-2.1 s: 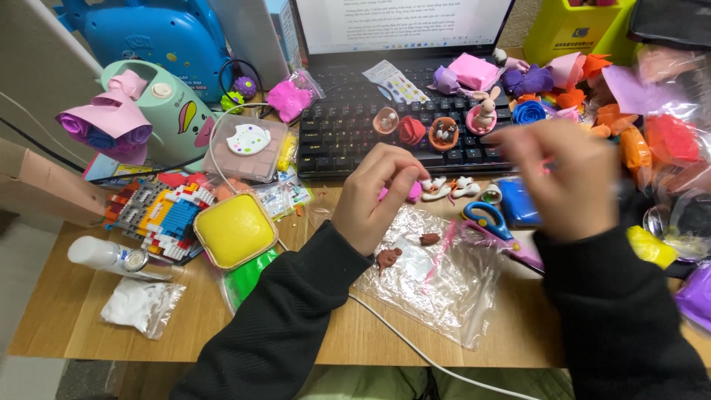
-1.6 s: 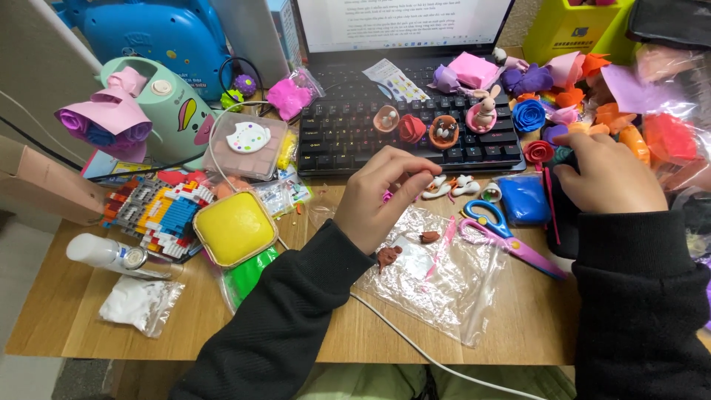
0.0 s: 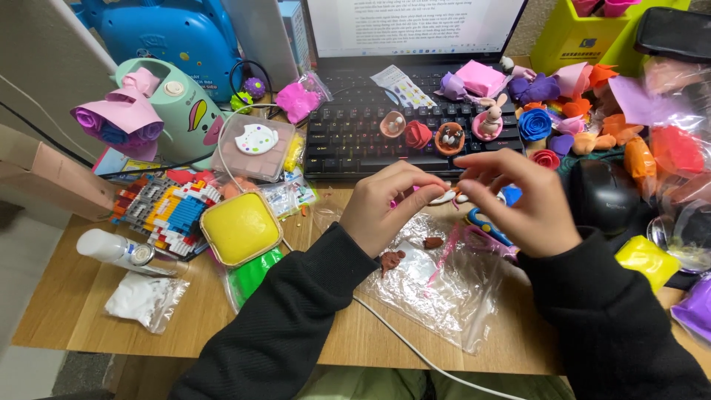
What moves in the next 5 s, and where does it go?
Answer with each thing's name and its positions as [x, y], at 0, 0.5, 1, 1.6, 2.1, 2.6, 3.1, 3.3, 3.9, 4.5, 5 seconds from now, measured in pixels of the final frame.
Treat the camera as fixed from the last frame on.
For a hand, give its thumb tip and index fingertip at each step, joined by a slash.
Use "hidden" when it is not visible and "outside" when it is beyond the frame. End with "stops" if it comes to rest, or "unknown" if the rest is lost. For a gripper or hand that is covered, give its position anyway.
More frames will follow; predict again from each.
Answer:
left hand: [439, 189]/[445, 185] [441, 190]/[445, 206] [441, 189]/[445, 190] [438, 185]/[449, 182] stops
right hand: [462, 186]/[460, 161] [438, 207]/[440, 185] [441, 197]/[441, 183] [444, 191]/[445, 177] [445, 192]/[444, 181] [449, 190]/[449, 176] [451, 188]/[449, 180] [450, 188]/[447, 180] [448, 191]/[449, 180] [451, 189]/[450, 180] [446, 189]/[445, 174]

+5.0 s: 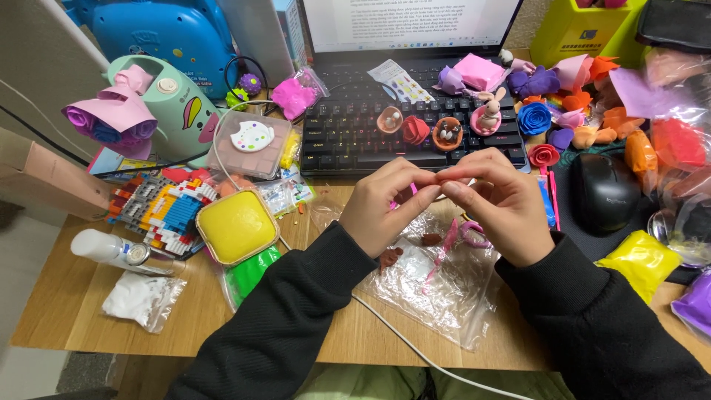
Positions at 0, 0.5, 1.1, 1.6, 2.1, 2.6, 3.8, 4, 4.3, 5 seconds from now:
left hand: [437, 188]/[443, 178] [438, 190]/[443, 180] [437, 191]/[440, 182] [439, 197]/[441, 192] [440, 195]/[444, 185] [438, 198]/[442, 187] [440, 195]/[442, 193] [437, 191]/[440, 188] [440, 193]/[442, 182] [444, 200]/[446, 184]

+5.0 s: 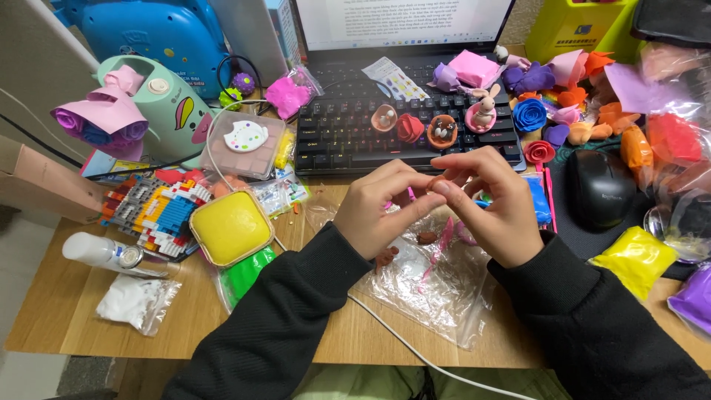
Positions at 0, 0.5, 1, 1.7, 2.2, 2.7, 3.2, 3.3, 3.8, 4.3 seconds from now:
left hand: [439, 199]/[440, 182] [434, 187]/[437, 182] [431, 186]/[433, 187] [428, 183]/[428, 180] [430, 188]/[428, 181] stops
right hand: [436, 182]/[436, 158] [443, 184]/[436, 165] [439, 186]/[437, 174] [436, 187]/[437, 177] [440, 188]/[440, 182] [441, 186]/[443, 181] [439, 186]/[442, 176] [442, 184]/[444, 178] [436, 189]/[439, 178] [435, 188]/[438, 172]

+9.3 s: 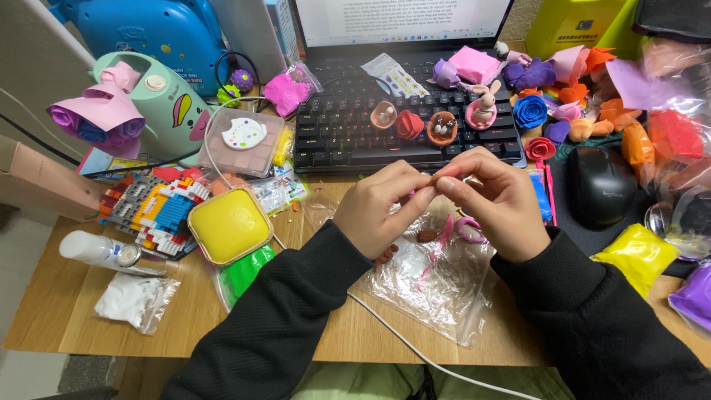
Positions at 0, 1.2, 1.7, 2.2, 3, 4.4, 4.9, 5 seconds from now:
flat brown clay petal: [434, 181] [434, 183] [434, 183] [434, 179] [434, 183] [418, 174] stops
left hand: [432, 189]/[437, 190] [434, 193]/[436, 181] [425, 184]/[425, 182] [428, 187]/[422, 184] [431, 191]/[430, 190] [412, 171]/[422, 171] stops
right hand: [439, 181]/[438, 176] [438, 185]/[438, 173] [432, 190]/[436, 168] [436, 186]/[439, 179] [433, 189]/[437, 177] [425, 232]/[423, 215] [431, 252]/[425, 237] [429, 250]/[425, 236]

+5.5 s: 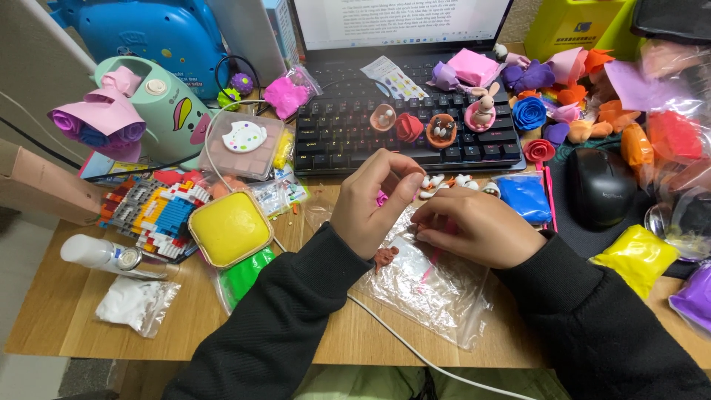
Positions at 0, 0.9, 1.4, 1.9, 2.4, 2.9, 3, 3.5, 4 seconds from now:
flat brown clay petal: [422, 174] [415, 167] [417, 168] [428, 179] [438, 187] [437, 187] [437, 186] [437, 185] [426, 173]
brown clay rosebud: [429, 223] [433, 194] [442, 168] [449, 164] [454, 160] [455, 160] [453, 158] [451, 158] [470, 155]
left hand: [417, 174]/[420, 174] [413, 167]/[416, 168] [414, 170]/[418, 172] [433, 181]/[437, 178] [439, 191]/[443, 185] [439, 192]/[444, 183] [440, 190]/[445, 182] [439, 191]/[442, 182] [421, 177]/[433, 169]
right hand: [419, 235]/[418, 225] [429, 206]/[425, 181] [444, 176]/[453, 143] [442, 177]/[461, 136] [447, 172]/[467, 137] [446, 169]/[462, 150] [445, 168]/[460, 148] [448, 167]/[458, 148] [461, 165]/[480, 152]

